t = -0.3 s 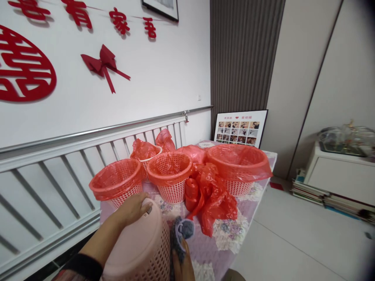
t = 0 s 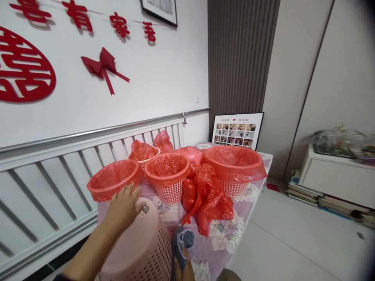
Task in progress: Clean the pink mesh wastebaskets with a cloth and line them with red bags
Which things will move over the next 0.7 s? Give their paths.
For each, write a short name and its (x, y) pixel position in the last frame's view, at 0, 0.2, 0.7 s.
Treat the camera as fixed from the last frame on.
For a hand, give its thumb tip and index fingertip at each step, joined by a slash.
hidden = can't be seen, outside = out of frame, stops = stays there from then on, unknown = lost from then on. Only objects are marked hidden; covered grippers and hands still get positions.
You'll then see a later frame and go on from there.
pink mesh wastebasket: (139, 245) (139, 245) (127, 243)
blue-gray cleaning cloth: (182, 244) (182, 246) (147, 245)
left hand: (142, 202)/(139, 189) (136, 209)/(128, 193) (127, 209)/(123, 197)
right hand: (176, 254)/(176, 243) (176, 256)/(175, 244) (148, 259)/(150, 242)

